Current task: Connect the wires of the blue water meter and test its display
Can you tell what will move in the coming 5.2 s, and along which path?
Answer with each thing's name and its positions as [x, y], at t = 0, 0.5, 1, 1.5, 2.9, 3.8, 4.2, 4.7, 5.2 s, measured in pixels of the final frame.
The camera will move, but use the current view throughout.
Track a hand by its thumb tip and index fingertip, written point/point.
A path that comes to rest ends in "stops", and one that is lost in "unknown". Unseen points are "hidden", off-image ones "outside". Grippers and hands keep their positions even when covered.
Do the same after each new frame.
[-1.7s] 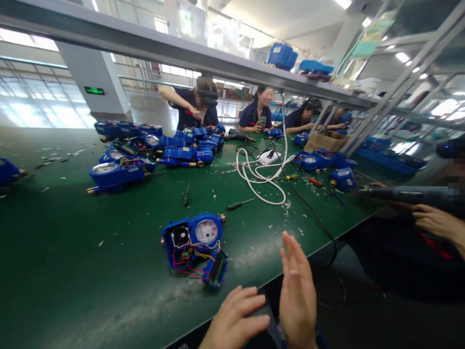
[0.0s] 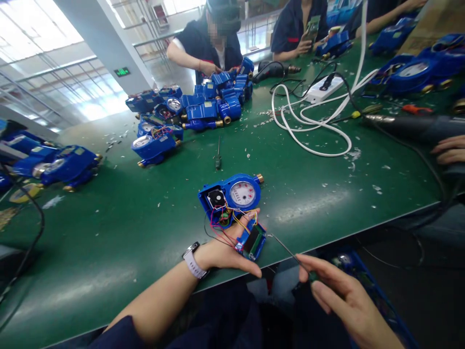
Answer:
LCD display module in blue frame: [253, 242] [244, 250] [244, 251] [247, 249] [246, 253] [247, 254] [249, 252] [249, 255] [251, 261]
screwdriver with dark green handle: [297, 261] [253, 266] [258, 259] [268, 250] [263, 256] hidden hidden [259, 250] [271, 254]
left hand: [262, 279]/[257, 210] [245, 291]/[260, 232] [241, 293]/[260, 233] [243, 295]/[258, 224] [247, 298]/[254, 237] [252, 282]/[258, 242] [252, 288]/[257, 239] [246, 307]/[260, 236] [255, 286]/[264, 249]
right hand: [311, 277]/[296, 257] [289, 307]/[266, 279] [286, 304]/[260, 287] [299, 302]/[259, 281] [276, 301]/[259, 294] [267, 310]/[238, 273] [262, 302]/[238, 271] [279, 285]/[253, 281] [277, 291]/[252, 278]

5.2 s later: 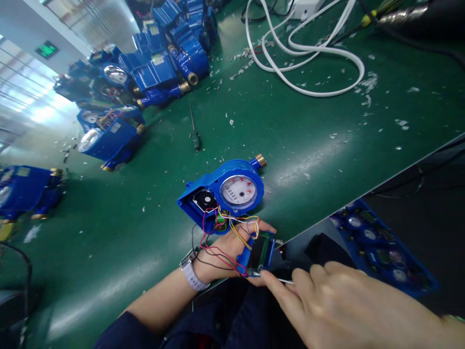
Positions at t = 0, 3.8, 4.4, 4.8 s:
screwdriver with dark green handle: [289, 283] [284, 291] [279, 287] [278, 286]
right hand: [298, 282]/[265, 273] [324, 304]/[283, 294] [305, 306]/[276, 288] [302, 305]/[274, 288]

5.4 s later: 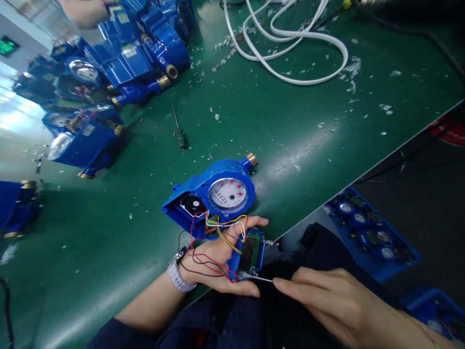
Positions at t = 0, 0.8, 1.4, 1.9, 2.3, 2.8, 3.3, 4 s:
screwdriver with dark green handle: [272, 281] [273, 291] [273, 298] [269, 288] [264, 284] [260, 280] hidden hidden
left hand: [258, 304]/[262, 222] [221, 297]/[250, 211] [218, 244]/[259, 228] [217, 251]/[257, 221] [219, 243]/[251, 221] [218, 241]/[251, 221] [217, 239]/[255, 222] [210, 246]/[255, 224]
right hand: [306, 293]/[272, 285] [290, 302]/[269, 293] [307, 323]/[271, 301] [293, 315]/[262, 293] [289, 310]/[261, 286] [283, 303]/[261, 282] [273, 289]/[247, 263] [260, 290]/[233, 264]

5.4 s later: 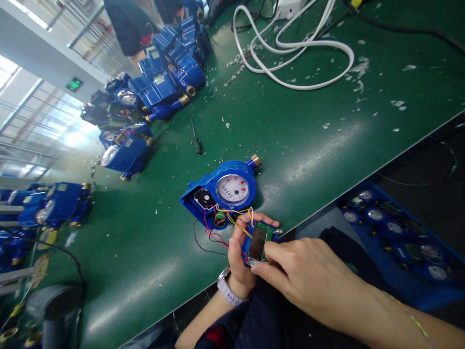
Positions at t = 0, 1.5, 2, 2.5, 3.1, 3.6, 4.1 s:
LCD display module in blue frame: [259, 243] [246, 246] [239, 248] [246, 244] [245, 242] [238, 247] hidden
screwdriver with dark green handle: [257, 263] [250, 245] [246, 256] [248, 235] [242, 235] hidden hidden
left hand: [231, 235]/[261, 222] [229, 209]/[256, 216] [221, 203]/[250, 217] [223, 201]/[237, 204] [220, 201]/[236, 200] [219, 198]/[261, 208] unknown
right hand: [258, 264]/[271, 268] [251, 244]/[250, 240] [234, 239]/[239, 238] [241, 239]/[230, 230] [231, 229]/[233, 229] [236, 240]/[228, 239] [233, 234]/[227, 228]

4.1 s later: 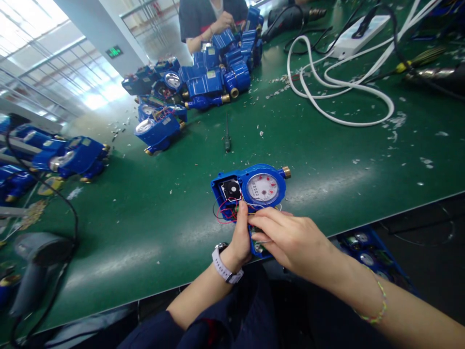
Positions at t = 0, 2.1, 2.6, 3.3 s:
screwdriver with dark green handle: hidden [345, 287] [348, 281] [322, 269]
right hand: [255, 232]/[250, 225] [324, 279]/[306, 276] [314, 271]/[304, 261] [314, 258]/[296, 250]

